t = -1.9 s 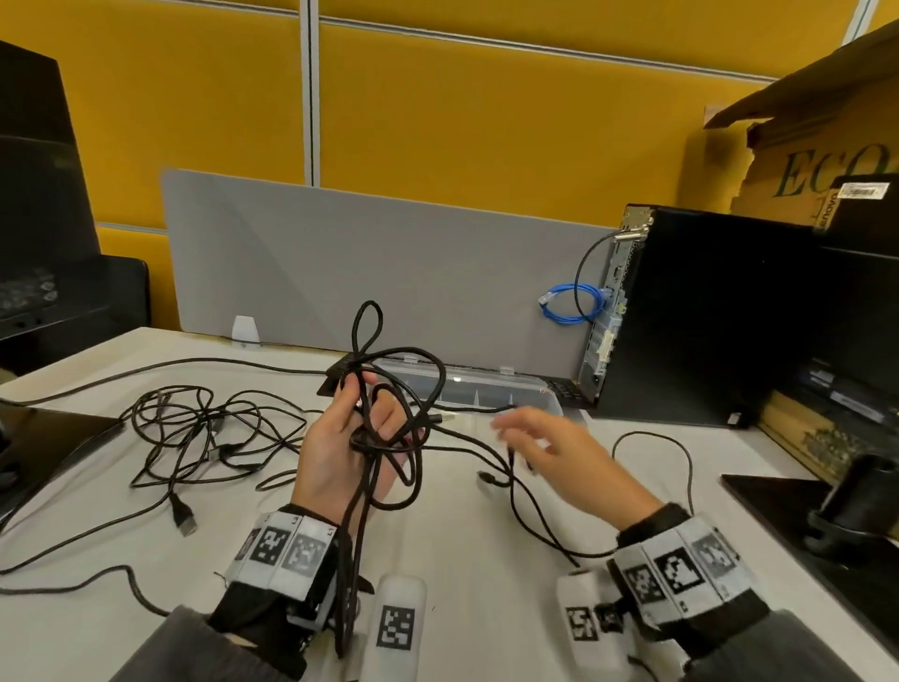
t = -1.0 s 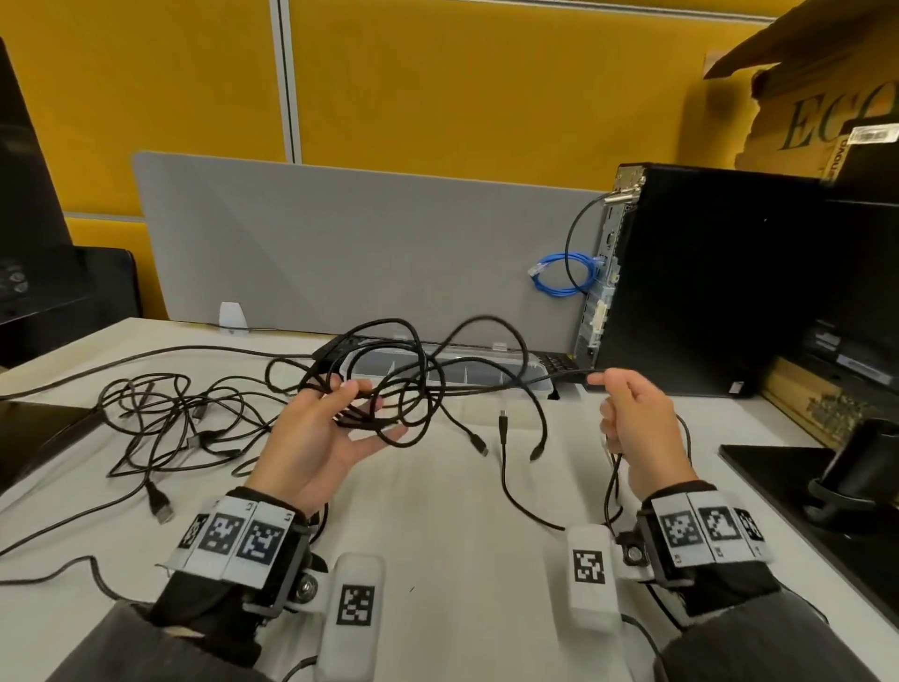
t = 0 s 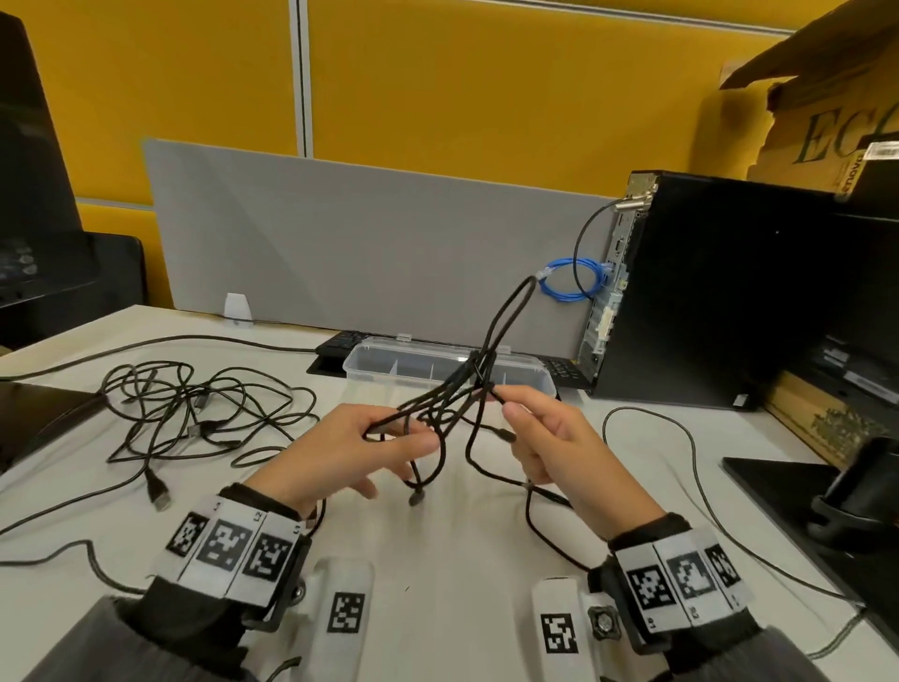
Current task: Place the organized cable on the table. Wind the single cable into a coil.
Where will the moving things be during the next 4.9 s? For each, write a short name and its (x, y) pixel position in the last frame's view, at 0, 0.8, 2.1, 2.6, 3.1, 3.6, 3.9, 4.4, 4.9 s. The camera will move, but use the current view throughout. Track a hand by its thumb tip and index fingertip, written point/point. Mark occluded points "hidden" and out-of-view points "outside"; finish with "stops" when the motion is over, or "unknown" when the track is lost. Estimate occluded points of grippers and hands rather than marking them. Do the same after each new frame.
thick black cable: (449, 397) (462, 442) (449, 473) (422, 446) (451, 511) (451, 511) (460, 507) (520, 497) (488, 519)
black USB cable: (480, 394) (476, 464) (595, 541) (703, 467) (483, 207) (251, 377) (268, 420) (259, 413) (256, 485)
left hand: (439, 426)/(440, 436) (456, 391)/(488, 386) (430, 515)/(443, 458) (401, 479)/(400, 429) (447, 313)/(450, 278) (261, 319)/(253, 336) (196, 348)/(202, 316) (168, 366)/(144, 354) (243, 318)/(214, 281)
right hand: (506, 402)/(473, 391) (492, 426)/(460, 425) (632, 578)/(628, 548) (715, 389)/(726, 420) (520, 171)/(502, 215) (407, 478)/(401, 397) (466, 535)/(484, 527) (647, 426)/(669, 415) (458, 529)/(488, 546)

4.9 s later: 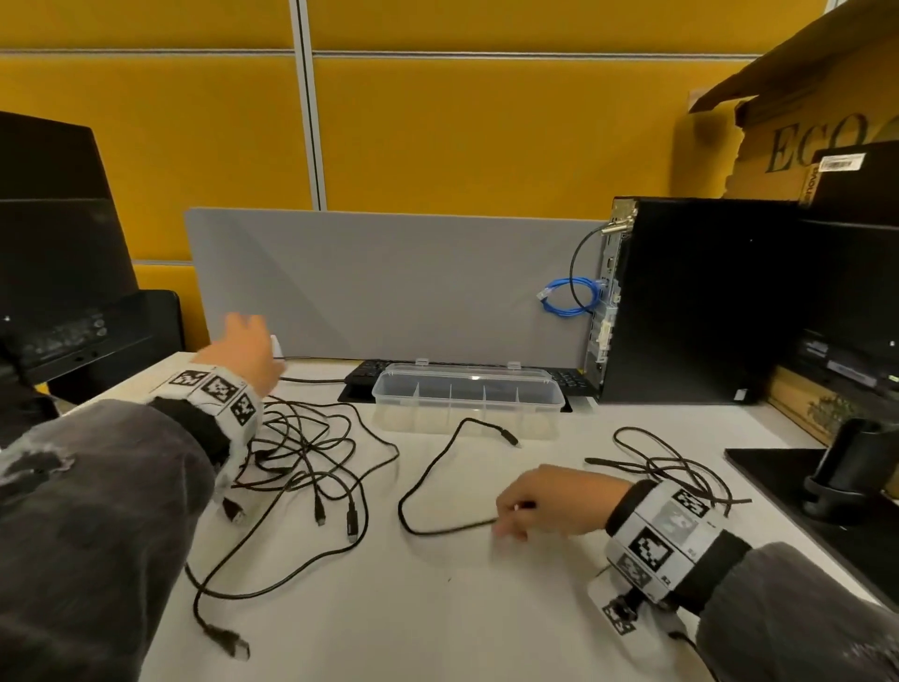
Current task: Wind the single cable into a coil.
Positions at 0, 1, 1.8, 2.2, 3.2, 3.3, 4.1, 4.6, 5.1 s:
thick black cable: (513, 513) (453, 339) (552, 472) (561, 420) (529, 432) (520, 427) (493, 393) (519, 367) (504, 389)
left hand: (289, 359)/(263, 330) (247, 305)/(269, 305) (509, 414)/(488, 440) (447, 402)/(425, 418) (455, 389)/(439, 396) (503, 421)/(457, 400) (447, 393)/(413, 392) (400, 374)/(372, 387) (362, 376)/(355, 386)
right hand: (488, 526)/(515, 539) (674, 392)/(691, 416) (553, 464)/(547, 455) (662, 358)/(656, 390) (644, 356)/(659, 374) (614, 354)/(626, 379) (605, 414)/(601, 416) (759, 334)/(702, 376) (756, 348)/(751, 377)

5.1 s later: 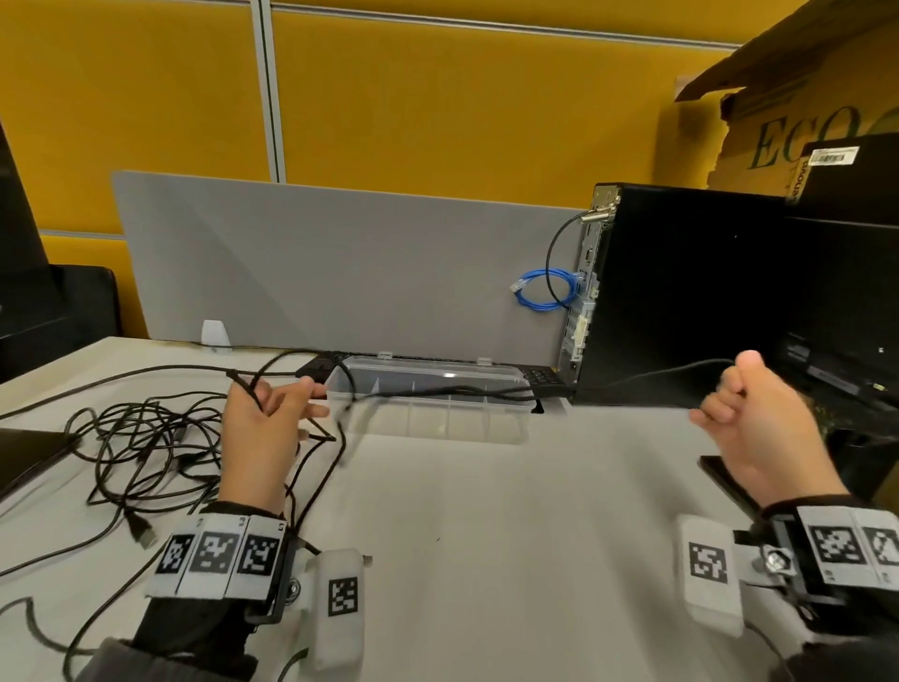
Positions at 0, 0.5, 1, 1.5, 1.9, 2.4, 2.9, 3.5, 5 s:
thick black cable: (464, 391) (453, 529) (480, 446) (493, 533) (484, 381) (458, 391) (444, 378) (410, 468) (406, 437)
left hand: (301, 371)/(290, 384) (303, 384)/(315, 371) (309, 386)/(339, 374) (441, 427)/(460, 487) (384, 387)/(377, 426) (350, 365)/(384, 341) (415, 409)/(451, 420) (387, 389)/(406, 380) (392, 390)/(437, 387)
right hand: (745, 351)/(740, 383) (569, 409)/(582, 368) (565, 462)/(580, 485) (430, 419)/(403, 380) (557, 364)/(559, 405) (537, 431)/(526, 445) (463, 348)/(450, 353) (429, 496)/(422, 519) (434, 451)/(433, 465)

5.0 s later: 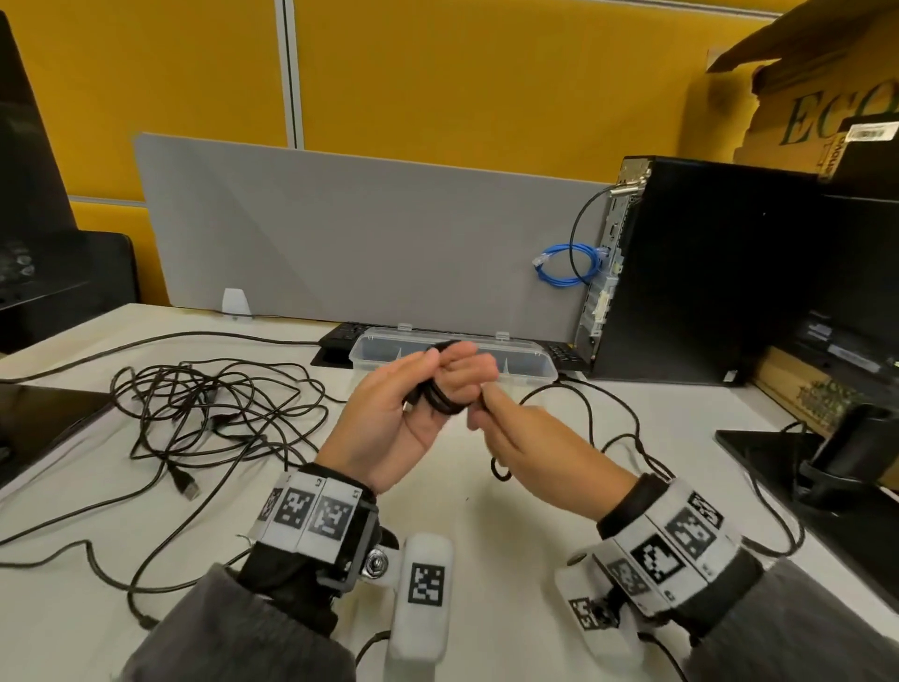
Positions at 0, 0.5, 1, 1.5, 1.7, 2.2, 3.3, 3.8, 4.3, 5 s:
thick black cable: (447, 398) (482, 416) (425, 347) (411, 357) (421, 331) (434, 348) (452, 273) (472, 291) (486, 210) (489, 195)
left hand: (437, 351)/(482, 349) (484, 375)/(508, 437) (378, 325)/(422, 331) (294, 319)/(315, 321) (314, 319)/(334, 325) (352, 330)/(377, 344) (447, 236)/(481, 251) (384, 239)/(347, 243) (336, 138)/(313, 160) (291, 195)/(282, 225)
right hand: (471, 413)/(469, 426) (494, 357)/(499, 363) (516, 405)/(512, 433) (557, 410)/(544, 425) (649, 388)/(646, 403) (556, 405)/(557, 384) (454, 320)/(435, 335) (609, 347)/(627, 348) (610, 280)/(599, 265) (624, 149)/(637, 176)

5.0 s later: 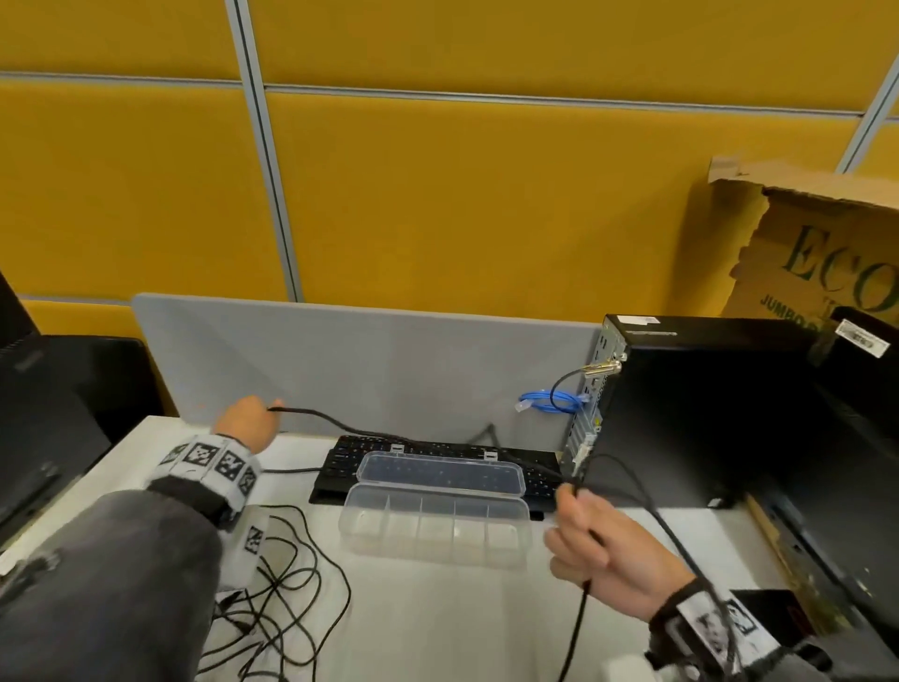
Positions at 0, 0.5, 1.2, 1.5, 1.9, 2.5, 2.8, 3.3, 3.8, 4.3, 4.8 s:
thick black cable: (449, 446) (391, 471) (396, 447) (365, 454) (341, 432) (354, 480) (348, 462) (331, 445) (407, 386) (439, 509) (429, 534)
left hand: (271, 405)/(265, 435) (105, 418)/(97, 442) (355, 406)/(333, 438) (264, 380)/(249, 405) (144, 343)/(128, 376) (349, 523)/(337, 542) (357, 417)/(381, 425) (221, 414)/(201, 429) (230, 401)/(221, 431) (456, 555)/(444, 530) (434, 567)/(409, 556)
right hand: (563, 480)/(572, 520) (698, 513)/(712, 561) (453, 485)/(468, 458) (480, 503)/(485, 527) (572, 502)/(599, 525) (438, 415)/(426, 430) (357, 539)/(363, 569) (561, 527)/(591, 557) (548, 535)/(538, 546) (395, 580)/(412, 581) (372, 570)/(419, 571)

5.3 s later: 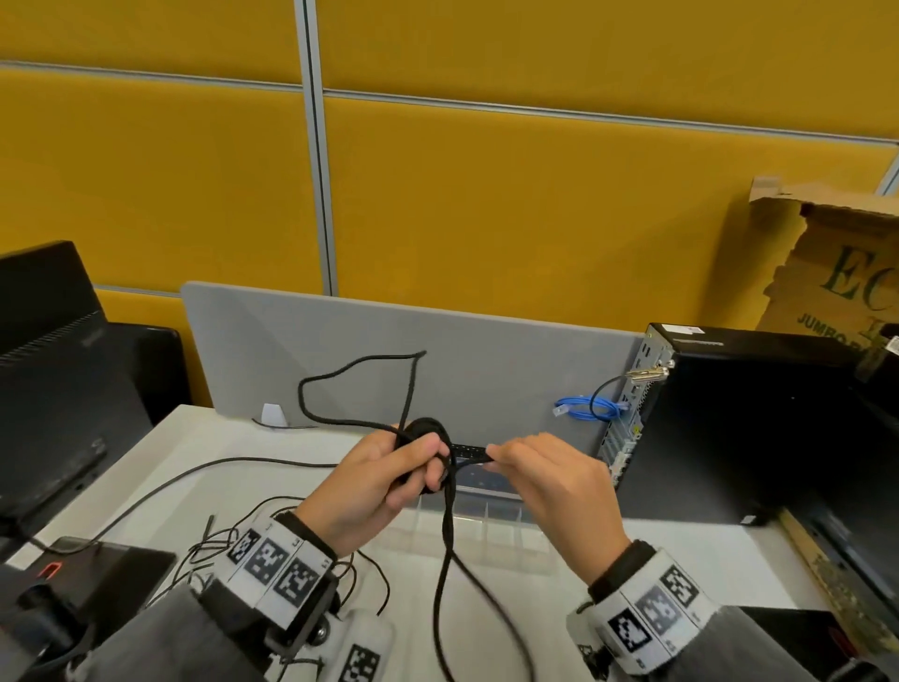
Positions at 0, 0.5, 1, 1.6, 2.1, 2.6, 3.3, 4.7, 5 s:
thick black cable: (428, 450) (389, 429) (382, 428) (387, 464) (308, 466) (383, 451) (344, 492) (417, 496) (442, 557)
left hand: (433, 436)/(448, 457) (373, 435)/(369, 458) (399, 417)/(394, 442) (402, 463)/(400, 478) (323, 474)/(307, 481) (408, 471)/(399, 475) (337, 492)/(314, 522) (433, 473)/(449, 486) (457, 540)/(440, 596)
right hand: (486, 465)/(492, 467) (563, 431)/(555, 468) (463, 514)/(461, 505) (476, 484)/(477, 509) (610, 490)/(660, 520) (377, 551)/(382, 542) (628, 474)/(644, 478) (412, 572)/(423, 608) (483, 501)/(500, 520)

